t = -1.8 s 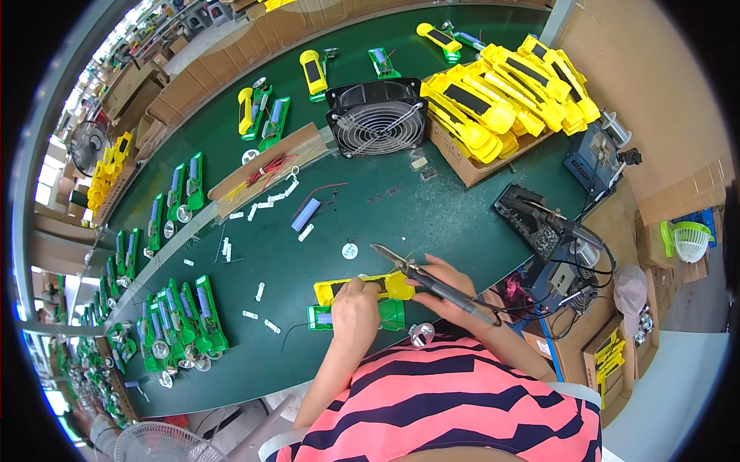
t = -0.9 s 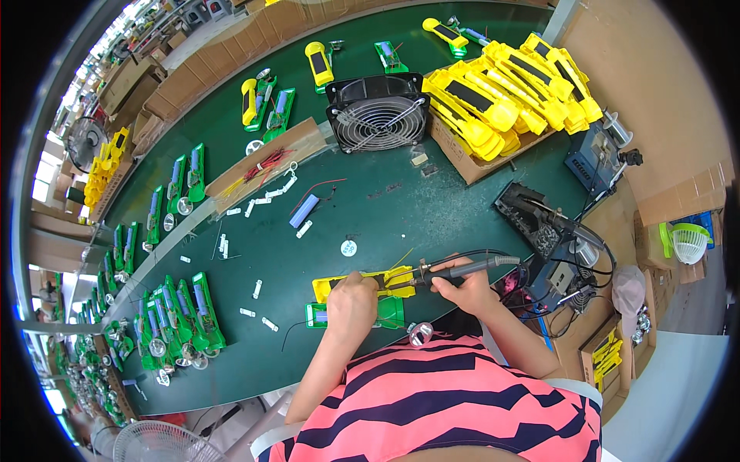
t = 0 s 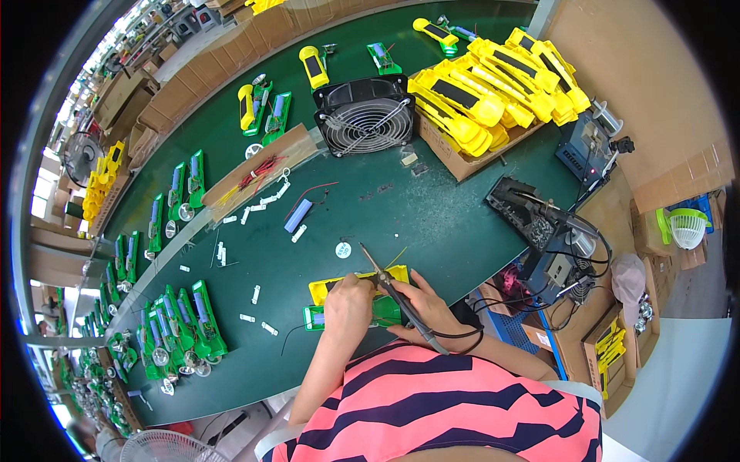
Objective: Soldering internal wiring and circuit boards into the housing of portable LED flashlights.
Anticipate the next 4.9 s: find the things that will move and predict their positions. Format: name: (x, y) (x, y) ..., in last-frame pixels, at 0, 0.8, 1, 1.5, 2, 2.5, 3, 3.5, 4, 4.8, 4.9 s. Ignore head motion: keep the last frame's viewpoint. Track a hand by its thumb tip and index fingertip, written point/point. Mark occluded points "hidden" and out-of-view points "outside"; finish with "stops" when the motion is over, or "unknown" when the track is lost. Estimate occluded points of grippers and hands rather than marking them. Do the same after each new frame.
soldering iron: (405, 305) (445, 276) (473, 258) (455, 244) (471, 255) (418, 286) (415, 283) (425, 271) (471, 292) (463, 292) (464, 293)
yellow flashlight housing half: (358, 284) (364, 269) (367, 266) (366, 268) (365, 267) (365, 265) (366, 263) (365, 257) stops
green flashlight half with battery and reflector: (353, 314) (362, 300) (363, 299) (363, 299) (363, 299) (363, 299) (363, 296) (367, 287) stops
left hand: (366, 290)/(364, 289) (378, 272)/(377, 269) (374, 271)/(376, 269) (374, 270)/(376, 270) (375, 268)/(375, 268) (376, 268)/(375, 267) (377, 278)/(369, 270) (374, 287)/(373, 279) (373, 292)/(370, 290) stops
right hand: (391, 331)/(382, 287) (414, 298)/(410, 267) (452, 264)/(451, 250) (432, 257)/(433, 245) (446, 261)/(446, 250) (402, 313)/(398, 262) (403, 306)/(400, 258) (406, 294)/(398, 251) (445, 295)/(448, 285) (438, 292)/(440, 284) (440, 293)/(443, 284)

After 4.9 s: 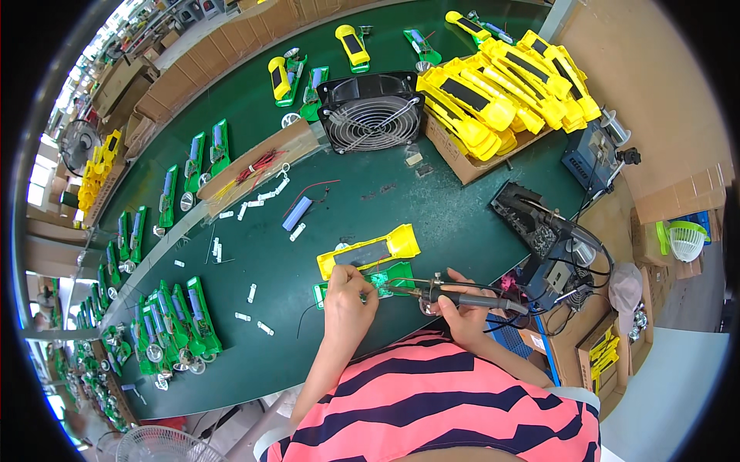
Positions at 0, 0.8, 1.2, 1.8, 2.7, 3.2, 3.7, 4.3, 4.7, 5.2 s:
soldering iron: (462, 299) (467, 307) (469, 301) (464, 295) (474, 293) (559, 289) (537, 291) (539, 179) (544, 146) (545, 133)
yellow flashlight housing half: (367, 254) (367, 254) (367, 254) (367, 254) (367, 254) (367, 254) (367, 254) (363, 273) (253, 187) (189, 111)
green flashlight half with battery and reflector: (365, 285) (362, 287) (361, 287) (364, 286) (364, 285) (373, 284) (373, 288) (376, 290) (275, 202) (204, 107)
left hand: (369, 292)/(366, 291) (333, 320)/(325, 320) (361, 312)/(370, 298) (372, 292)/(371, 290) (370, 290)/(371, 291) (366, 288)/(365, 288) (371, 288)/(373, 288) (354, 305)/(337, 295) (272, 237)/(243, 223) (226, 121)/(207, 129)
right hand: (438, 298)/(441, 289) (442, 307)/(445, 297) (443, 302)/(446, 293) (436, 300)/(441, 290) (446, 298)/(448, 287) (558, 292)/(556, 286) (530, 289)/(534, 281) (525, 169)/(535, 157) (529, 131)/(541, 111) (537, 135)/(546, 113)

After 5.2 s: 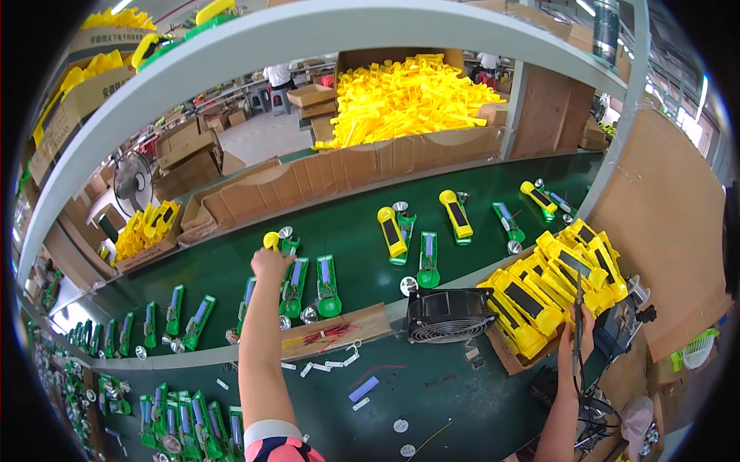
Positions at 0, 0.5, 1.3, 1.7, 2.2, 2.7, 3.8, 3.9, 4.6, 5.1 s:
soldering iron: (578, 323) (579, 357) (488, 433) (484, 434) outside (467, 442) (472, 444) (486, 450) (484, 448) (480, 446)
yellow flashlight housing half: (272, 252) (299, 276) stops
green flashlight half with battery and reflector: (286, 252) (312, 273) stops
yellow flashlight housing half: hidden hidden (454, 408) (449, 413) (424, 449) stops
green flashlight half with battery and reflector: (294, 286) (291, 290) outside outside stops
left hand: (294, 260)/(273, 259) (294, 271)/(280, 252) (374, 459)/(363, 455) outside/(435, 457) (385, 450)/(385, 449) (385, 449)/(388, 448) (386, 446)/(386, 447) (385, 446)/(386, 447) (402, 459)/(407, 455) outside
right hand: (571, 324)/(582, 306) (560, 351)/(571, 338) (478, 430)/(482, 415) (476, 431)/(481, 419) outside/(465, 453) (449, 446)/(451, 439) (458, 449)/(457, 441) (467, 452)/(468, 442) (464, 459)/(466, 441) (459, 457)/(461, 439)

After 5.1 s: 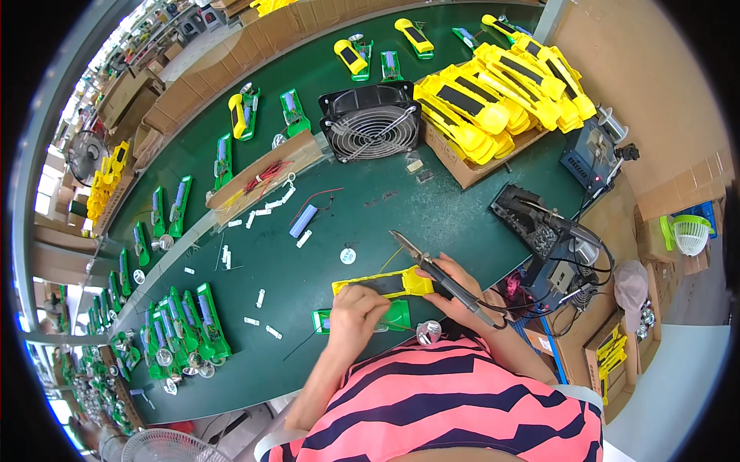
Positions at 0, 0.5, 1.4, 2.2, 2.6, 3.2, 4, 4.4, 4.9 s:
soldering iron: (445, 281) (461, 281) (446, 272) (575, 298) (546, 300) (633, 316) (610, 352) stops
yellow flashlight housing half: (382, 285) (361, 288) (361, 287) (356, 281) (355, 282) (366, 282) stops
left hand: (385, 312)/(384, 309) (366, 293)/(370, 289) (369, 291)/(371, 290) (359, 284)/(359, 283) (357, 284)/(357, 283) (433, 243)/(429, 238) (567, 175)/(560, 171) (571, 176)/(561, 178) (564, 177)/(558, 176)
right hand: (424, 297)/(420, 270) (434, 288)/(436, 276) (429, 282)/(429, 271) (568, 290)/(571, 285) (538, 294)/(544, 284) (631, 303)/(635, 297) (609, 345)/(613, 341) stops

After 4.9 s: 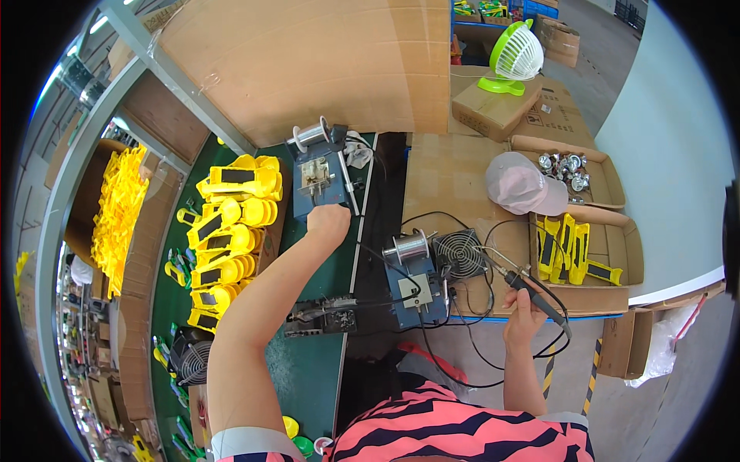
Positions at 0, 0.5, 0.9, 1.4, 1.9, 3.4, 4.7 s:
soldering iron: (530, 293) (526, 293) (525, 291) (412, 345) (313, 432) (334, 411) (336, 411)
yellow flashlight housing half: (284, 433) (284, 433) (284, 433) (284, 433) (283, 438) (269, 433) (269, 433)
left hand: (336, 220)/(334, 223) (340, 220)/(336, 220) (342, 217)/(335, 215) outside (307, 454)/(296, 455) (305, 446)/(298, 448) (303, 444)/(293, 445)
right hand: (520, 291)/(524, 278) (520, 292)/(523, 279) (520, 290)/(523, 277) (405, 355)/(401, 338) (323, 444)/(296, 431) (326, 421)/(321, 416) (327, 419)/(321, 414)

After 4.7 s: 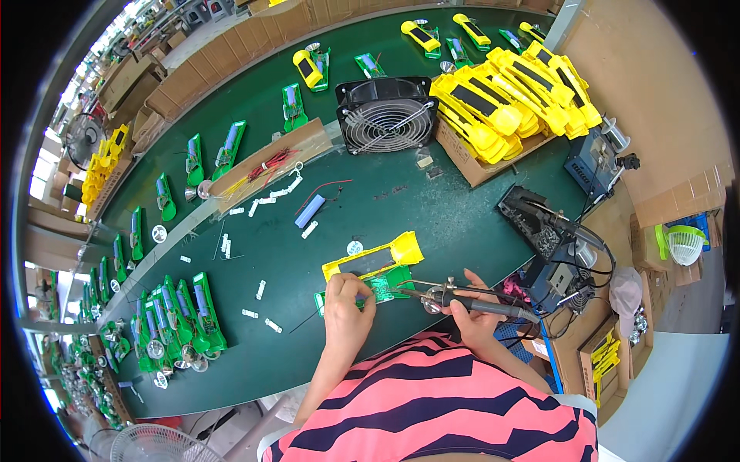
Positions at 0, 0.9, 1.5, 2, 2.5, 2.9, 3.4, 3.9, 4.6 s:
soldering iron: (474, 305) (468, 304) (468, 299) (462, 300) (461, 301) (473, 299) (499, 290) (544, 223) (521, 140)
yellow flashlight housing half: (371, 261) (371, 261) (371, 261) (371, 261) (371, 261) (371, 261) (371, 261) (354, 280) (240, 107)
green flashlight half with battery and reflector: (365, 291) (363, 292) (364, 290) (364, 290) (364, 290) (363, 291) (369, 289) (372, 288) (253, 109)
left hand: (367, 300)/(363, 294) (364, 312)/(368, 302) (370, 309)/(376, 300) (369, 310)/(375, 302) (370, 308)/(375, 301) (369, 308)/(375, 301) (339, 285)/(338, 272) (349, 313)/(330, 301) (258, 124)/(232, 119)
right hand: (450, 303)/(451, 293) (446, 302)/(445, 297) (443, 299)/(445, 293) (437, 301)/(439, 294) (436, 302)/(439, 294) (449, 297)/(454, 289) (479, 287)/(484, 272) (526, 213)/(534, 198) (498, 146)/(509, 115)

